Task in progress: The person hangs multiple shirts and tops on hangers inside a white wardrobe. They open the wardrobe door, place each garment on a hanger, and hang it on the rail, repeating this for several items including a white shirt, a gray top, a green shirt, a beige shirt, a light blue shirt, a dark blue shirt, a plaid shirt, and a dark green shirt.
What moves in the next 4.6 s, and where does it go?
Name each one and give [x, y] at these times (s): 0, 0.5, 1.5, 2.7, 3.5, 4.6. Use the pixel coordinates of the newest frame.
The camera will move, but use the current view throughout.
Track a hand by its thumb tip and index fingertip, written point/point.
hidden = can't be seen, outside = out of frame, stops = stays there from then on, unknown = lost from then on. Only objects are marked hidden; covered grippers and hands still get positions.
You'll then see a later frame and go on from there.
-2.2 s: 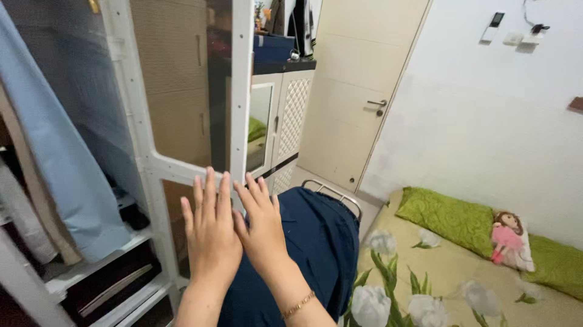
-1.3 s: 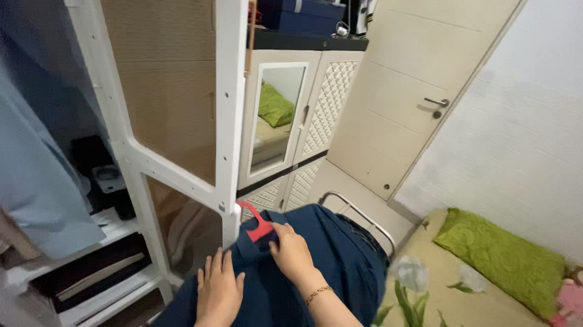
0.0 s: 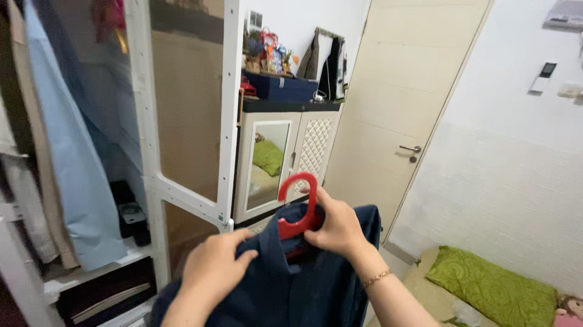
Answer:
navy shirt on red hanger: [287, 295] outside [15, 225] [120, 98] [103, 67] [94, 173]
left hand: [255, 254]/[252, 238] outside outside [102, 94]/[90, 77] [106, 82]/[79, 60] [80, 132]/[70, 96]
right hand: [306, 229]/[304, 188] [236, 141]/[213, 117] [83, 67]/[122, 37] [120, 31]/[129, 30] [88, 15]/[96, 17] [86, 138]/[108, 105]

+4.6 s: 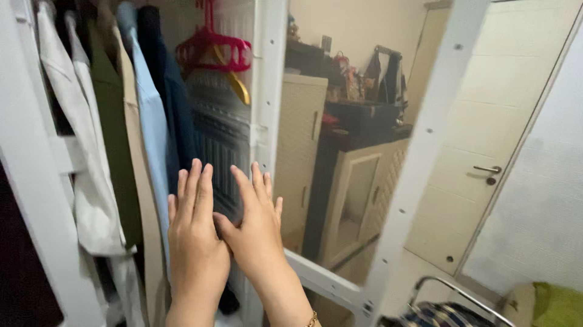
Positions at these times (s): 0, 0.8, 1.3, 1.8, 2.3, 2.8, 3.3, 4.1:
navy and yellow plaid shirt on white hanger: [446, 318] [446, 318] [446, 318] [446, 318] outside outside outside hidden
left hand: [213, 214]/[204, 167] outside outside outside outside outside outside unknown
right hand: [215, 218]/[236, 169] outside outside outside outside/[380, 326] [411, 316]/[401, 304] outside/[512, 309] unknown

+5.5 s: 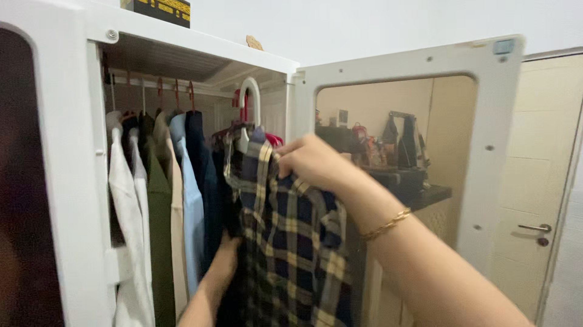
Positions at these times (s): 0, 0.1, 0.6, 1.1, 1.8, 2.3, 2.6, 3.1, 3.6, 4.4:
navy and yellow plaid shirt on white hanger: [287, 241] [268, 229] [234, 184] [226, 175] [254, 191] stops
left hand: [236, 239]/[227, 230] [231, 241]/[222, 236] [233, 200]/[221, 194] [251, 196]/[221, 169] [239, 224]/[224, 184] [268, 280]/[242, 230] outside/[301, 316] outside outside outside
right hand: [282, 166]/[276, 162] [269, 161]/[264, 158] [229, 133]/[230, 135] [222, 148]/[222, 148] [245, 210]/[251, 185] [272, 276]/[282, 232] outside/[339, 309] outside outside outside

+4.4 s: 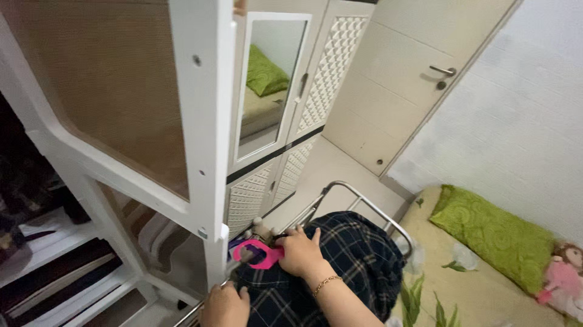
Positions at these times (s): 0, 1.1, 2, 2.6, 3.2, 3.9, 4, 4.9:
black plaid shirt on pink hanger: [305, 286] hidden hidden hidden hidden outside outside hidden
left hand: [244, 292]/[232, 289] outside unknown
right hand: [283, 258]/[278, 246] outside/[497, 319] unknown

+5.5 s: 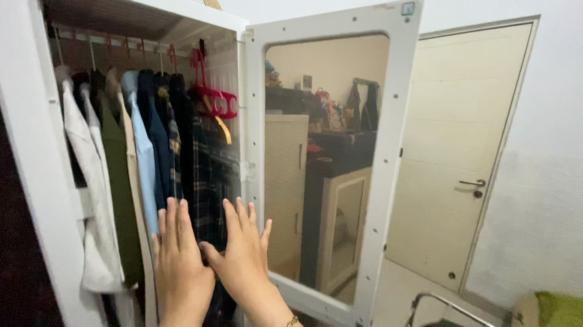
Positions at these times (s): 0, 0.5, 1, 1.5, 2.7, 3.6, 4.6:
left hand: [202, 244]/[180, 201] outside/[210, 307] outside outside/[434, 319] outside outside outside
right hand: [204, 247]/[230, 201] outside/[278, 294] outside outside/[468, 316] outside outside/[513, 300] outside/[461, 282]

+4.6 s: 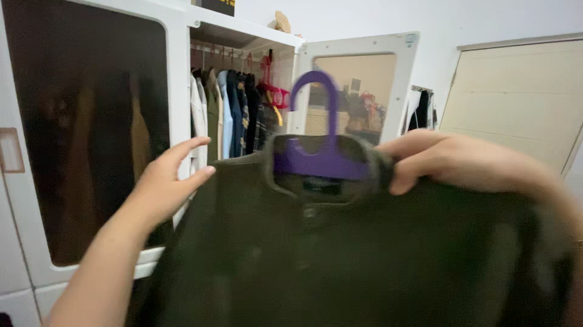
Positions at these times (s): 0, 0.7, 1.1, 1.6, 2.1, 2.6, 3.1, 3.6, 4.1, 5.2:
dark green shirt on purple hanger: [328, 259] [342, 193] [295, 152] [279, 146] [288, 148] [272, 104] stops
left hand: [214, 171]/[209, 141] [276, 161]/[276, 156] [248, 185]/[246, 182] [263, 199]/[262, 198] [266, 167]/[266, 167] [216, 63]/[211, 51] [212, 74]/[210, 57] [213, 75]/[209, 53] [220, 69]/[219, 51] [232, 82]/[248, 65]
right hand: [395, 187]/[375, 170] [371, 139]/[366, 138] [309, 114]/[309, 111] [274, 96]/[276, 97] [272, 101]/[275, 102] [220, 73]/[221, 60] [218, 77]/[215, 56] [219, 78]/[221, 56] [222, 77]/[223, 56] [256, 75]/[249, 63]

